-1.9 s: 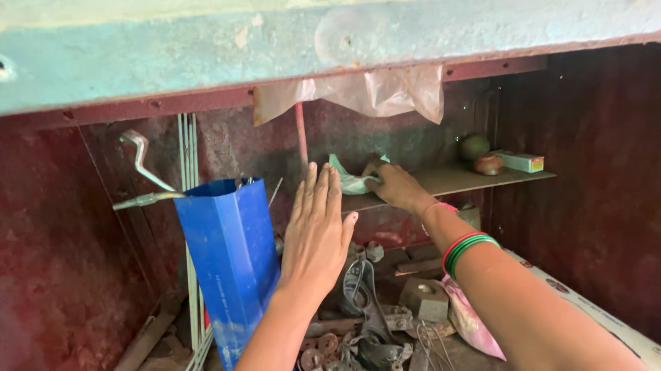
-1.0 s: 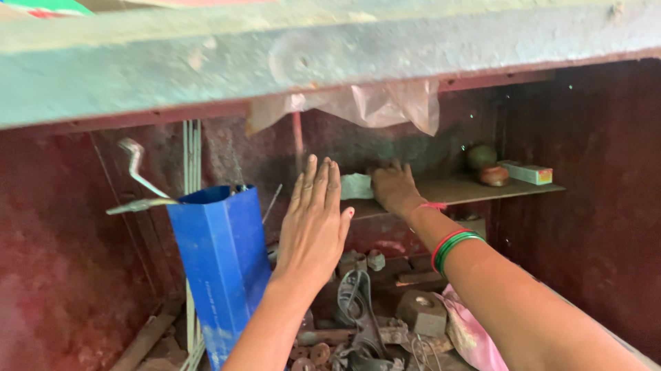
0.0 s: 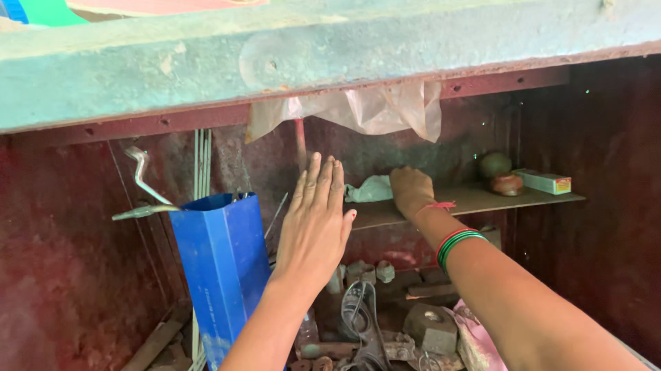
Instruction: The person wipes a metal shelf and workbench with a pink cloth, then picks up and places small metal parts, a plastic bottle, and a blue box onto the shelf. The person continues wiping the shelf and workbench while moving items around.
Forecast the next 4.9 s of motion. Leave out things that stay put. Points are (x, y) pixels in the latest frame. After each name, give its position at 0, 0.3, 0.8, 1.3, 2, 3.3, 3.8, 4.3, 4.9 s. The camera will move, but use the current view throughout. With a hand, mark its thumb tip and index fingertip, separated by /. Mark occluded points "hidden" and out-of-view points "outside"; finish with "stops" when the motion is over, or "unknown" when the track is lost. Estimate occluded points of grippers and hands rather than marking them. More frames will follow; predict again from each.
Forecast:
dark welding goggles: (362, 325) (362, 325) (362, 325) (362, 325) (362, 325) (380, 307) (388, 319) (393, 322) (391, 316)
left hand: (353, 210)/(336, 163) (355, 210)/(337, 164) (360, 205)/(340, 158) (365, 239)/(333, 196) (360, 303)/(331, 267) (353, 326)/(327, 294) (356, 325)/(328, 293) (357, 325)/(327, 295) (349, 340)/(325, 303)
right hand: (399, 182)/(397, 184) (379, 202)/(381, 194) (376, 176)/(376, 165) (377, 190)/(376, 178) (359, 301)/(358, 259) (385, 283)/(407, 275) (395, 292)/(403, 271) (400, 290)/(402, 280) (392, 294)/(402, 263)

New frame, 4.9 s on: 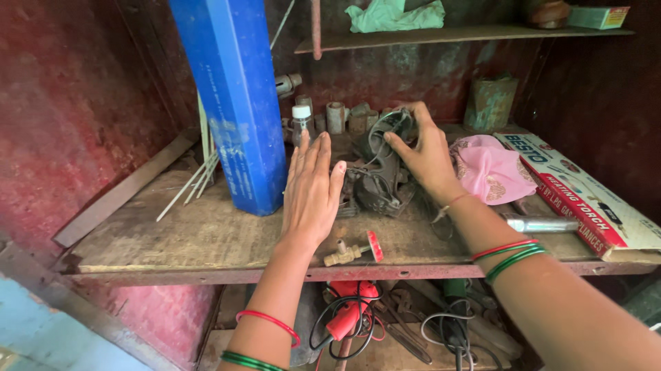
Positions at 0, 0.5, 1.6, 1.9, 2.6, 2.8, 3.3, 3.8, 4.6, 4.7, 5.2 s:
dark welding goggles: (382, 163) (365, 177) (367, 166) stops
brass valve with red knob: (354, 250) (354, 250) (351, 231) (350, 202) (371, 153) (393, 124) (362, 35) (324, 51) (311, 44) stops
left hand: (342, 163)/(323, 134) (329, 169)/(307, 133) (312, 179)/(293, 138) (311, 181)/(291, 140) (316, 191)/(287, 147) (320, 186)/(291, 141) (334, 114)/(298, 57) (327, 126)/(299, 67) (318, 123)/(289, 64) (315, 127)/(286, 67) (334, 171)/(307, 122)
right hand: (386, 136)/(400, 109) (362, 163)/(350, 124) (344, 250)/(361, 231) (343, 220)/(361, 203) (369, 165)/(380, 161) (386, 135)/(383, 131) (357, 48)/(368, 37) (332, 71)/(334, 67) (332, 56)/(336, 20) (336, 47)/(343, 6) (355, 111)/(371, 79)

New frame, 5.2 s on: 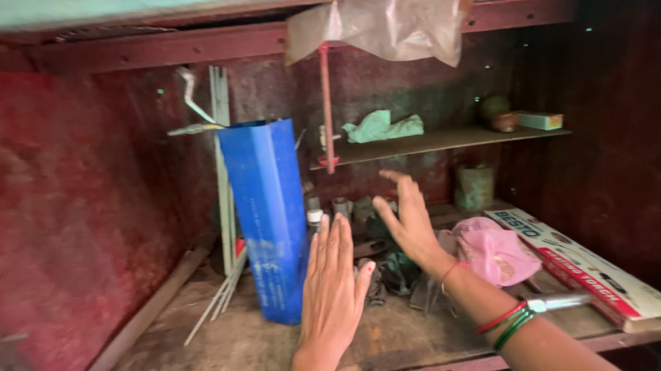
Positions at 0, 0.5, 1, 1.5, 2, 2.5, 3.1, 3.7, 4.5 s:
pink cloth: (494, 250) (494, 250) (494, 250) (484, 244) (453, 213) (413, 228) (428, 225) (398, 242) (405, 257)
left hand: (370, 261)/(340, 218) (366, 262)/(337, 226) (370, 268)/(344, 229) (368, 264)/(339, 229) (366, 263)/(337, 228) (366, 264)/(336, 227) (366, 264)/(338, 228) (364, 263)/(335, 229) (376, 224)/(354, 193)
right hand: (376, 201)/(385, 173) (384, 232)/(382, 204) (437, 231)/(448, 188) (477, 246)/(478, 225) (449, 193)/(452, 186) (423, 222)/(431, 211) (444, 224)/(461, 216) (409, 242)/(409, 238) (422, 241)/(429, 241)

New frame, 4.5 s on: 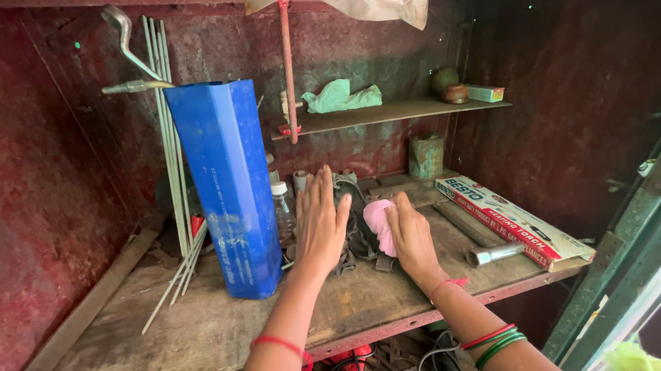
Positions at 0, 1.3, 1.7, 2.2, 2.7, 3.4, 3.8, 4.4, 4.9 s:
dark welding goggles: (353, 222) (336, 221) (333, 219) (335, 220) (337, 225) (332, 219) (320, 209) (353, 227) (347, 225)
pink cloth: (380, 223) (352, 211) (345, 211) (327, 201) (330, 207) (356, 222) (341, 206) (363, 187) (348, 199)
left hand: (347, 194)/(323, 164) (340, 228)/(314, 202) (337, 228)/(314, 205) (334, 229)/(312, 210) (333, 230)/(312, 212) (333, 223)/(310, 199) (320, 214)/(298, 196) (325, 218)/(313, 205) (322, 220)/(312, 201)
right hand: (390, 209)/(395, 209) (356, 203)/(351, 188) (348, 213)/(341, 201) (332, 200)/(325, 190) (333, 208)/(327, 199) (350, 218)/(352, 198) (360, 216)/(352, 188) (381, 198)/(372, 173) (359, 211)/(366, 185)

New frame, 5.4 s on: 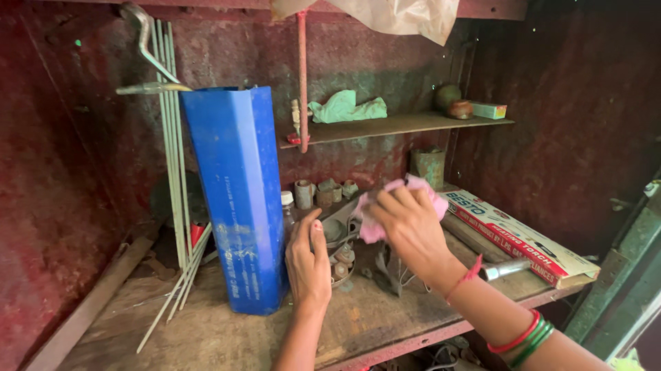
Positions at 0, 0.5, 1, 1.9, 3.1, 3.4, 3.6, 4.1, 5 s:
dark welding goggles: (346, 225) (341, 212) (356, 214) (388, 182) (407, 110) (407, 108) (408, 105) (455, 90) (499, 86)
pink cloth: (398, 203) (362, 217) (417, 221) (458, 243) stops
left hand: (314, 221)/(318, 210) (313, 223)/(315, 205) (315, 224)/(307, 205) (332, 185)/(319, 175) (355, 142)/(330, 108) (394, 144)/(370, 95) (417, 135)/(399, 75) (459, 121)/(447, 58) (496, 123)/(490, 68)
right hand: (383, 224)/(371, 206) (374, 234)/(367, 215) (424, 223)/(421, 210) (429, 229)/(430, 160) (410, 136)/(416, 133) (396, 133)/(403, 127) (397, 126)/(405, 119) (437, 117)/(453, 94) (503, 115)/(494, 96)

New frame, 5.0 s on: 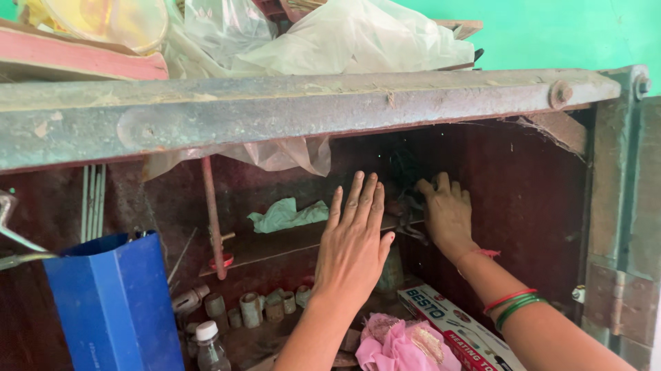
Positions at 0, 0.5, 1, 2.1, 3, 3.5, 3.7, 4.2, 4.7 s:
dark welding goggles: (411, 185) (412, 192) (399, 204) stops
rusty metal clamp: outside outside outside outside outside (273, 323) (263, 294) (253, 281) (259, 255)
left hand: (394, 233)/(376, 182) (389, 241)/(373, 191) (358, 252)/(343, 200) outside/(235, 334) outside/(221, 335) outside/(210, 339) stops
right hand: (432, 206)/(421, 188) (424, 213)/(423, 163) (385, 210)/(392, 156) (294, 352)/(296, 316) (309, 348)/(306, 325) (340, 277)/(342, 257) (329, 253)/(329, 232) (307, 252)/(303, 236) (323, 215)/(327, 200)

